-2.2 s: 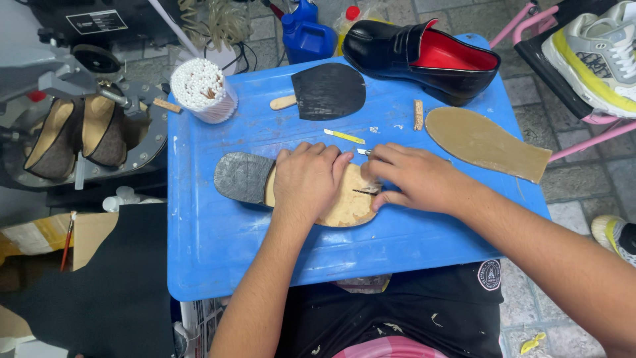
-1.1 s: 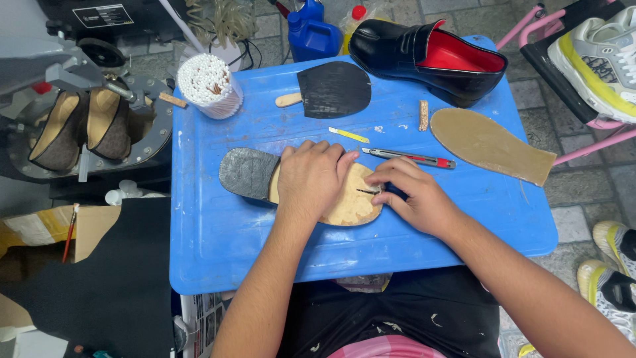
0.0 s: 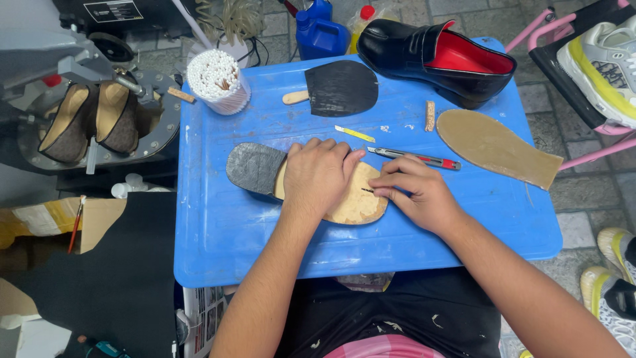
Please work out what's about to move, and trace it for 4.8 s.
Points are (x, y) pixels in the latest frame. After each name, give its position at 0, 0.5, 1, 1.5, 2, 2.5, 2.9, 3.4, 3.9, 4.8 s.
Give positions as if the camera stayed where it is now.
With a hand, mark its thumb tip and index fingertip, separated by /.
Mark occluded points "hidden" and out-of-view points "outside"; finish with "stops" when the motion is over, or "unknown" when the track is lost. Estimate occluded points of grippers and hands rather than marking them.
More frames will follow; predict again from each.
black loafer with exposed tan sole: (307, 183) (307, 183) (305, 184) (305, 186) (305, 186) (308, 185) (305, 189) (305, 192) (302, 201) (313, 211)
left hand: (361, 154)/(342, 159) (363, 154)/(343, 159) (360, 155)/(345, 155) (377, 196)/(373, 187) (373, 198)/(370, 184) (386, 200)/(376, 184) (384, 194)/(377, 166) (365, 210)/(374, 171) (366, 175)/(362, 154) (374, 170)/(374, 163)
right hand: (378, 197)/(374, 185) (383, 192)/(379, 191) (380, 195)/(377, 184) (387, 185)/(385, 180) (391, 183)/(386, 175) (389, 183)/(386, 175) (395, 184)/(383, 166) (402, 204)/(387, 180) (380, 198)/(382, 160) (375, 199)/(387, 160)

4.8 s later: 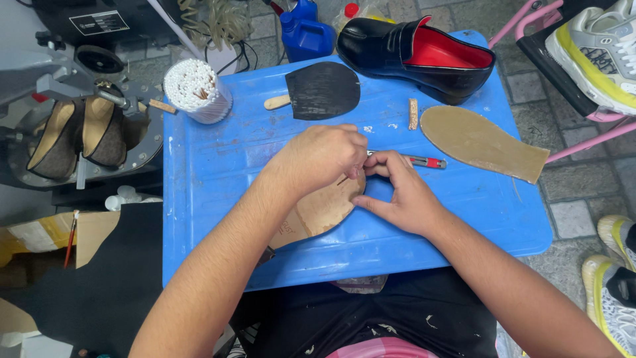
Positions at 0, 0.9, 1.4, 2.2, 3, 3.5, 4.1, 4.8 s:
left hand: (353, 175)/(353, 168) (381, 175)/(386, 160) (355, 186)/(355, 154) (355, 190)/(359, 172) (368, 176)/(369, 174) (370, 170)/(365, 160) (361, 163)/(360, 157) (369, 173)/(366, 167)
right hand: (356, 204)/(366, 165) (364, 176)/(362, 164) (366, 174)/(361, 162) (405, 144)/(404, 145) (377, 188)/(383, 159) (369, 189)/(383, 164) stops

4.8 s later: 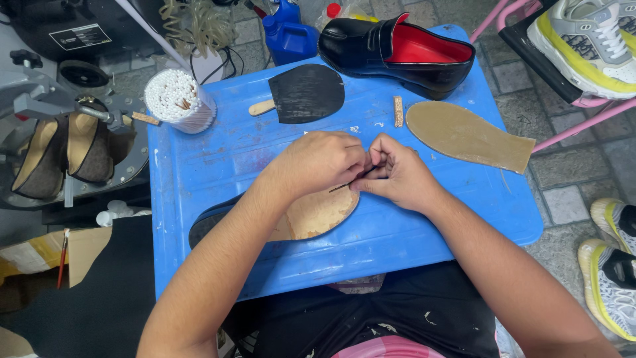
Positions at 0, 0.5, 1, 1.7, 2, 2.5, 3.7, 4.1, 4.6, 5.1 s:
black loafer with exposed tan sole: (276, 215) (277, 215) (277, 214) (277, 214) (276, 217) (277, 214) (264, 205) (285, 170) (291, 152) (292, 151)
red and silver utility knife: (367, 158) (367, 158) (367, 158) (367, 158) (367, 158) (366, 160) (365, 200) (377, 194) (375, 190) (374, 186)
left hand: (356, 172)/(354, 167) (356, 176)/(357, 168) (350, 172)/(351, 151) (340, 184)/(343, 165) (343, 185)/(350, 171) (352, 178)/(338, 163) (281, 221)/(211, 217) (314, 199)/(233, 164) (317, 183)/(249, 132) (317, 183)/(273, 146)
right hand: (357, 185)/(373, 165) (355, 179)/(351, 164) (358, 167)/(357, 164) (369, 165)/(372, 163) (366, 162)/(377, 164) (365, 167)/(363, 154) (343, 215)/(341, 203) (357, 207)/(355, 196) (355, 202)/(352, 193) (345, 207)/(350, 197)

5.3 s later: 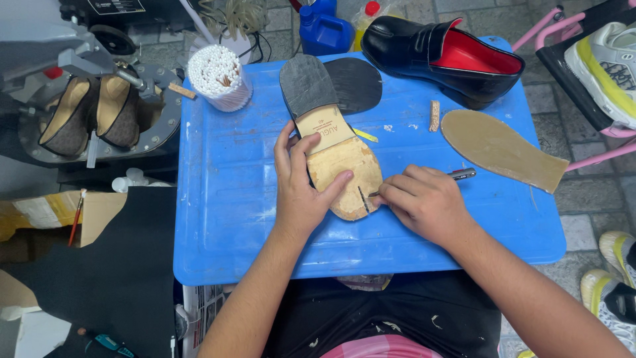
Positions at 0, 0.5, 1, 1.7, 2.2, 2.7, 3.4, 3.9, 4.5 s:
black loafer with exposed tan sole: (331, 139) (333, 139) (331, 139) (316, 149) stops
red and silver utility knife: (423, 184) (422, 182) (417, 181) (439, 182) stops
left hand: (351, 175)/(316, 137) (352, 175)/(319, 140) (351, 175)/(322, 140) (363, 206)/(362, 194) (370, 206)/(359, 198) (370, 208)/(362, 196) (365, 204)/(363, 199) (360, 206)/(356, 193) (366, 199)/(356, 179)
right hand: (378, 201)/(386, 194) (373, 199)/(382, 193) (381, 200)/(391, 190) (365, 172)/(352, 149) (363, 171)/(351, 149) (364, 170)/(353, 149) (364, 172)/(353, 149) stops

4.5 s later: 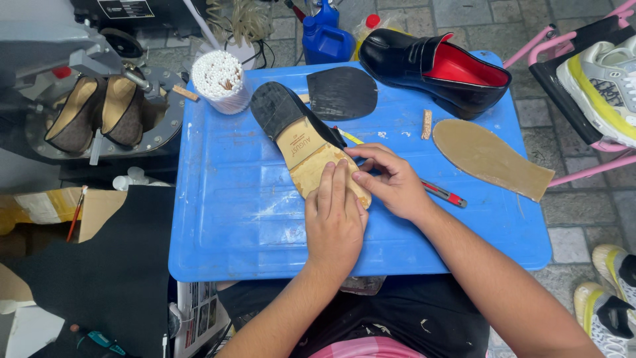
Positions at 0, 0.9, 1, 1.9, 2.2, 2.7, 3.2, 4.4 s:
left hand: (357, 200)/(348, 181) (356, 214)/(347, 192) (358, 210)/(351, 195) (366, 215)/(361, 210) (343, 198)/(337, 195) (359, 206)/(355, 197) (363, 208)/(351, 197) (359, 209)/(353, 202)

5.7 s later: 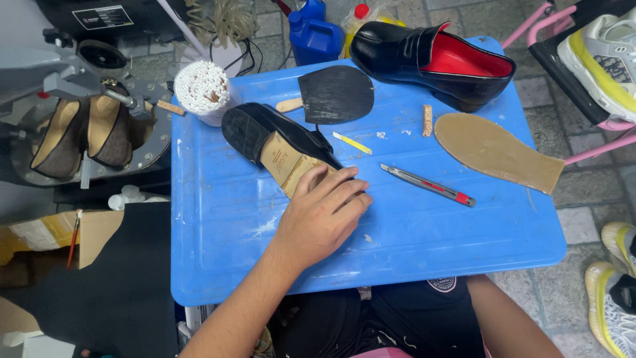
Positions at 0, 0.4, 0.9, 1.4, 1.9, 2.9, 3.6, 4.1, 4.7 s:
black loafer with exposed tan sole: (290, 165) (292, 168) (292, 165) (292, 163) (291, 173) (282, 205) (281, 206) (280, 201) (278, 191)
red and silver utility knife: (427, 185) (427, 185) (427, 185) (427, 185) (427, 185) hidden hidden (419, 181) (393, 167)
left hand: (358, 215)/(364, 203) (366, 219)/(368, 209) (366, 216)/(365, 203) (361, 214)/(369, 198) (352, 182)/(341, 160) (333, 163)/(316, 161) (334, 165)/(314, 162) (334, 162)/(326, 161) (329, 149)/(325, 153)
right hand: (425, 239)/(424, 234) (432, 242)/(432, 235) (497, 324)/(502, 328) (368, 234)/(368, 194) (369, 200)/(365, 180) (358, 167)/(360, 157) (357, 169)/(355, 157) (384, 177)/(379, 152) (360, 157)/(358, 150)

